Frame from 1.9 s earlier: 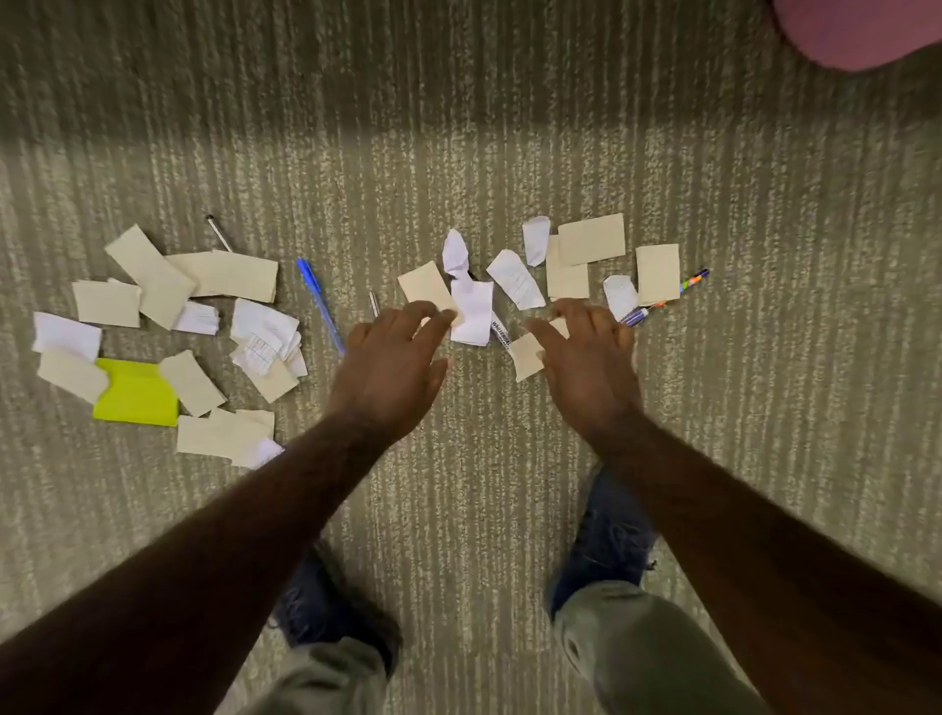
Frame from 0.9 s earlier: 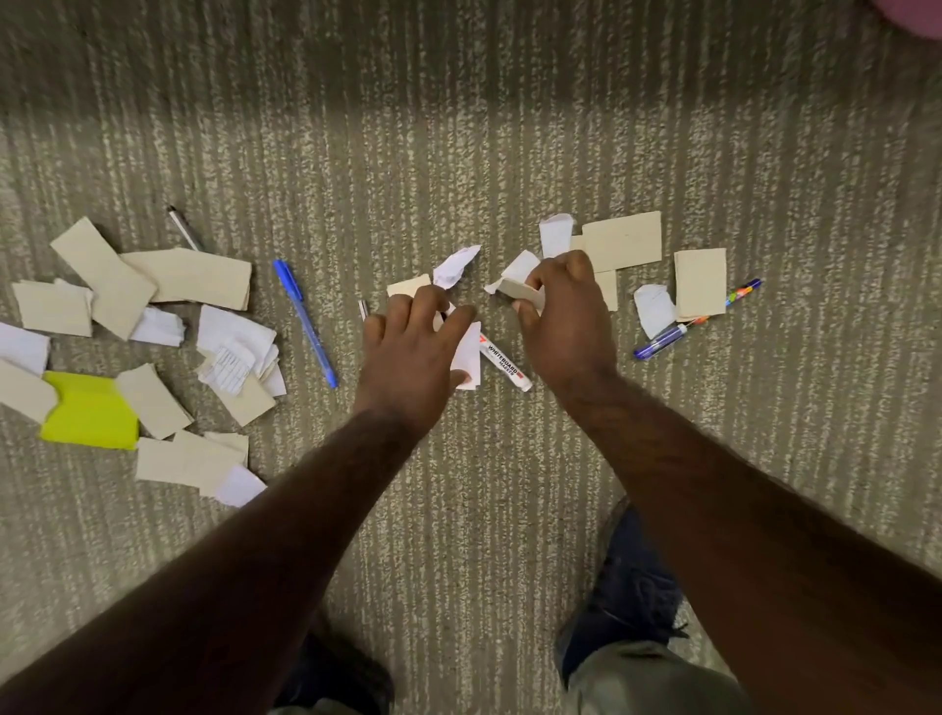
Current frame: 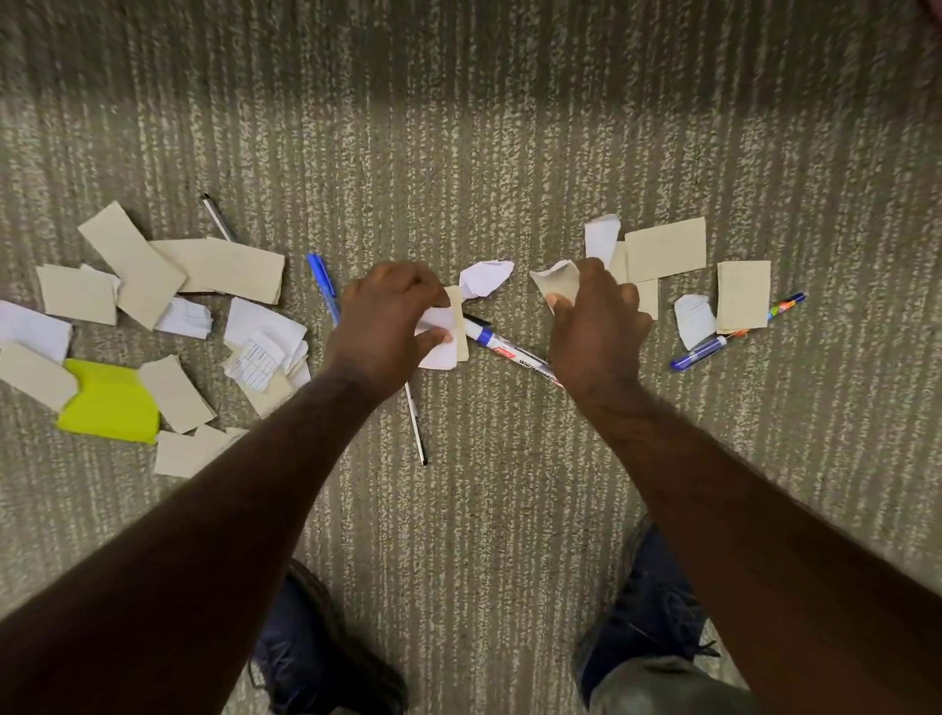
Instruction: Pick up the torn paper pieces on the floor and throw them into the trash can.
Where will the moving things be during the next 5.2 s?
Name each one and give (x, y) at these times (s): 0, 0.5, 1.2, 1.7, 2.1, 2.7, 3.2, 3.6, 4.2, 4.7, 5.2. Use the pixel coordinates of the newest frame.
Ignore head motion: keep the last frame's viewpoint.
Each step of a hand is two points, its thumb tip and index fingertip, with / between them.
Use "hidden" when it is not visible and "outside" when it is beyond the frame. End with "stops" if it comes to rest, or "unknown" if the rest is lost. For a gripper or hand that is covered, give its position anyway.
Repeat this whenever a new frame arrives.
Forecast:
bunch of white and beige paper scraps: (440, 333) (487, 286) (509, 284) (603, 207) (679, 221) (663, 260) (698, 314) (715, 315) (740, 274) hidden hidden
bunch of beige paper scraps: (556, 282) (579, 251) (635, 325) (618, 292) (653, 351) (737, 288) (795, 275) (818, 278) (882, 280) hidden hidden
left hand: (439, 336)/(441, 306) (502, 279)/(481, 252) (514, 277)/(499, 243) (631, 203)/(606, 168) (704, 223)/(678, 212) (661, 272)/(648, 229) (677, 336)/(708, 281) (683, 323)/(695, 294) (719, 275)/(715, 267) unknown
right hand: (566, 295)/(578, 276) (584, 260)/(592, 238) (625, 320)/(639, 310) (618, 297)/(639, 283) (647, 361)/(668, 345) (745, 300)/(754, 287) (790, 278)/(805, 271) (816, 278)/(831, 270) (887, 268)/(905, 267) unknown

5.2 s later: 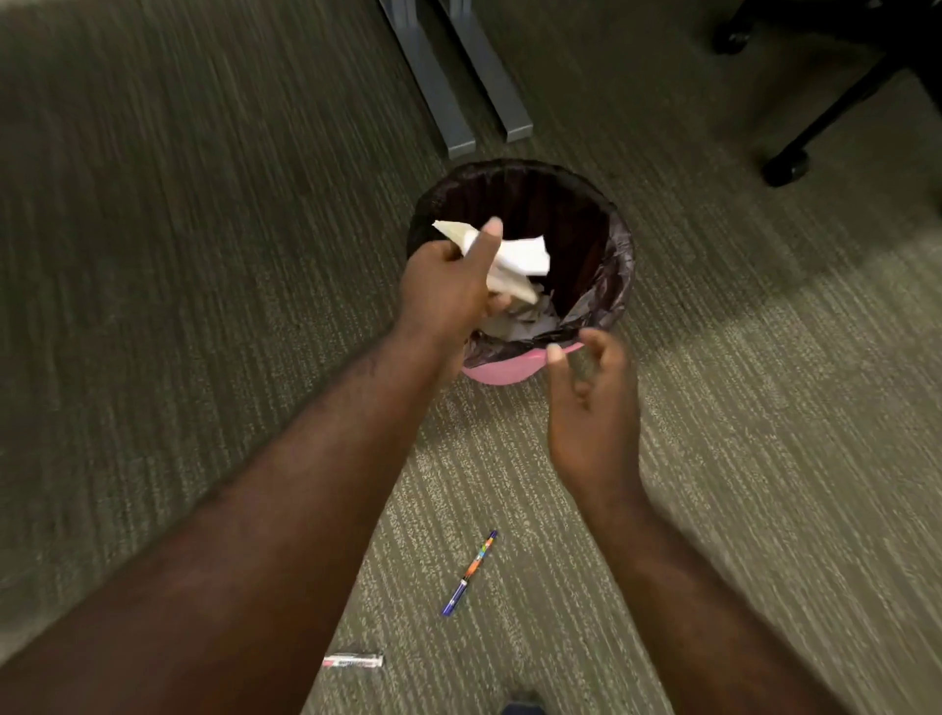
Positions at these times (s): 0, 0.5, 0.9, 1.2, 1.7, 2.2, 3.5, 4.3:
bunch of beige and printed paper scraps: outside outside outside outside outside outside (127, 690) outside
left hand: (495, 227)/(490, 251) (306, 528)/(306, 500) outside outside outside outside outside outside
right hand: (555, 355)/(580, 334) (347, 579)/(356, 535) outside/(188, 696) outside outside outside (128, 705)/(133, 680) outside/(79, 696)

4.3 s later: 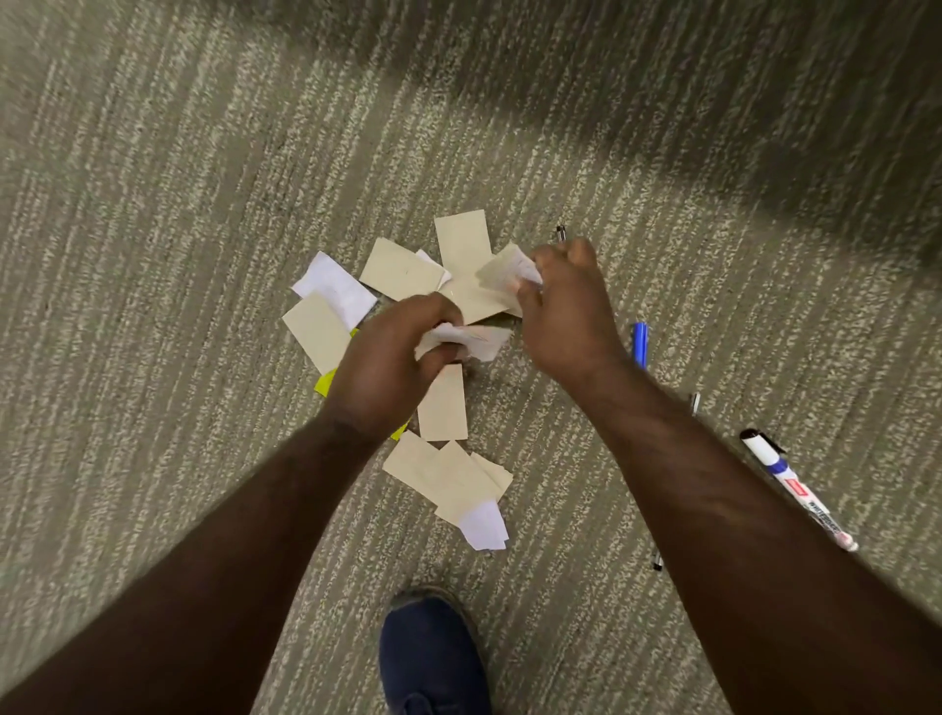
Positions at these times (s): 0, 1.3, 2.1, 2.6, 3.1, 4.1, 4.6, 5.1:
bunch of white paper scraps: (468, 342) (497, 320) (422, 281) (444, 291) (449, 291) hidden hidden hidden
bunch of beige and printed paper scraps: (509, 273) (559, 296) (495, 315) (508, 329) (593, 360) hidden hidden hidden
left hand: (461, 346)/(459, 329) (477, 326)/(470, 303) (417, 309)/(398, 276) (437, 315)/(431, 267) (467, 299)/(450, 271) unknown
right hand: (526, 280)/(529, 258) (559, 297)/(569, 280) (496, 326)/(510, 304) (508, 341)/(523, 315) (599, 377)/(628, 335) unknown

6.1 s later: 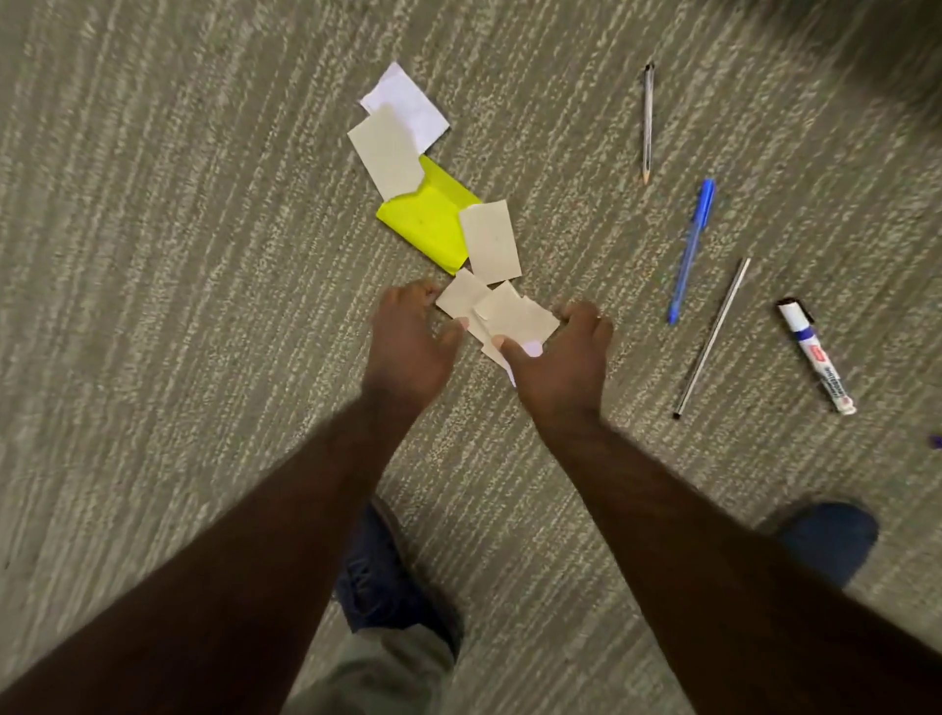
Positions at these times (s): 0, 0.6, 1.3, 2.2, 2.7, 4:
bunch of beige and white paper scraps: (462, 299) (493, 312) (388, 221) (411, 140) stops
bunch of beige and white paper scraps: (517, 323) (576, 322) (479, 235) (527, 265) (552, 271) (551, 245)
left hand: (460, 325)/(443, 296) (491, 298)/(456, 283) (367, 203)/(366, 194) (408, 134)/(394, 100) (398, 144)/(410, 68) (403, 131)/(389, 81)
right hand: (501, 344)/(558, 312) (584, 321)/(588, 320) (486, 242)/(509, 229) (525, 271)/(542, 261) (547, 276)/(563, 264) (543, 250)/(560, 229)

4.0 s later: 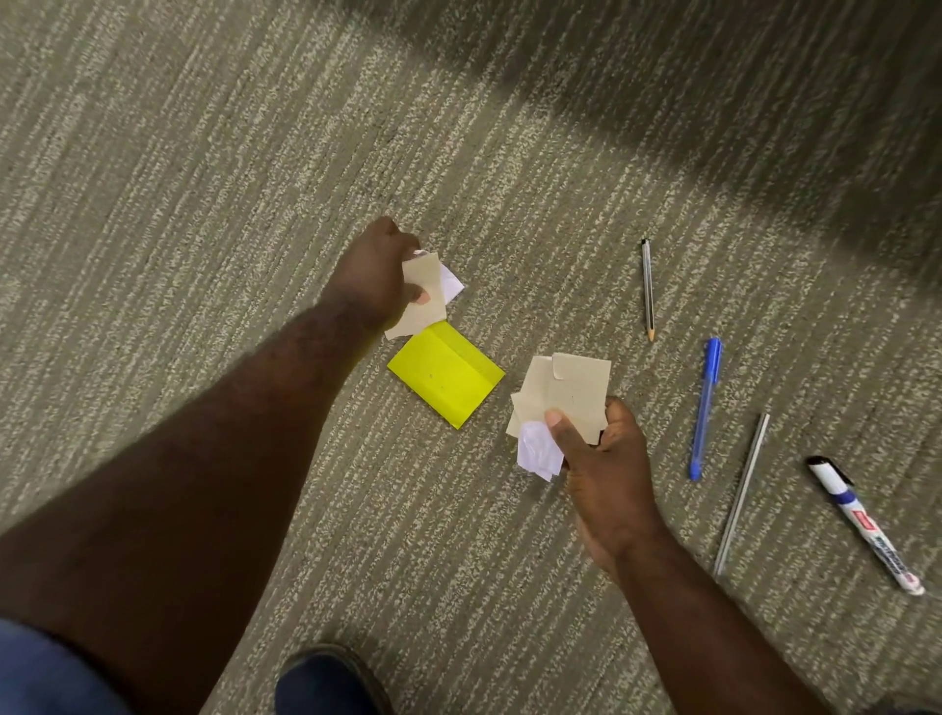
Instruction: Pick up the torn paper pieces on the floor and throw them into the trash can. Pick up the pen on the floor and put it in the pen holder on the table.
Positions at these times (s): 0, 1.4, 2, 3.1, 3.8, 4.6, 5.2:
multicolored pen: outside outside outside outside (800, 423) (716, 359) (847, 430)
blue pen: (705, 408) (705, 408) (705, 408) (705, 408) (705, 408) (729, 376) (871, 452)
short black pencil: (648, 290) (648, 290) (648, 290) (648, 290) (648, 290) (648, 290) (713, 331)

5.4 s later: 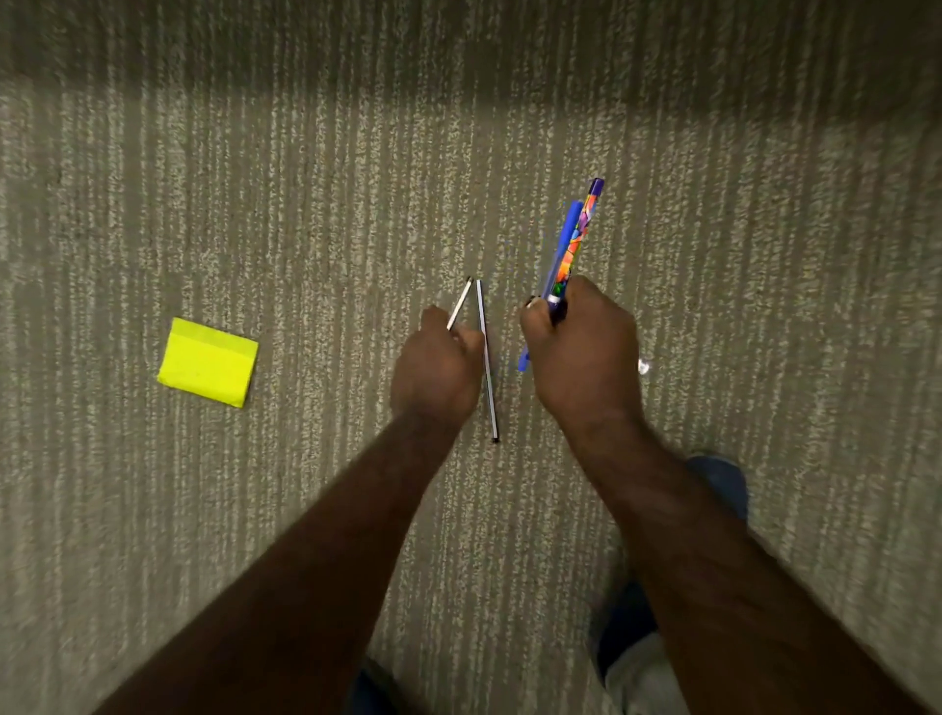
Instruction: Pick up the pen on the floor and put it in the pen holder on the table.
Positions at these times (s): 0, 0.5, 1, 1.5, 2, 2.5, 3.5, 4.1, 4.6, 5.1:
multicolored pen: (575, 243) (762, 84) hidden hidden hidden hidden hidden hidden hidden hidden
blue pen: (559, 259) (715, 116) hidden hidden hidden hidden hidden hidden hidden hidden
short black pencil: (459, 304) (461, 179) hidden hidden hidden hidden hidden hidden hidden hidden
long silver pencil: (487, 360) (460, 130) hidden hidden hidden hidden hidden hidden hidden hidden
left hand: (472, 329)/(450, 334) (464, 217)/(473, 274) unknown
right hand: (543, 298)/(551, 316) (668, 215)/(673, 256) unknown

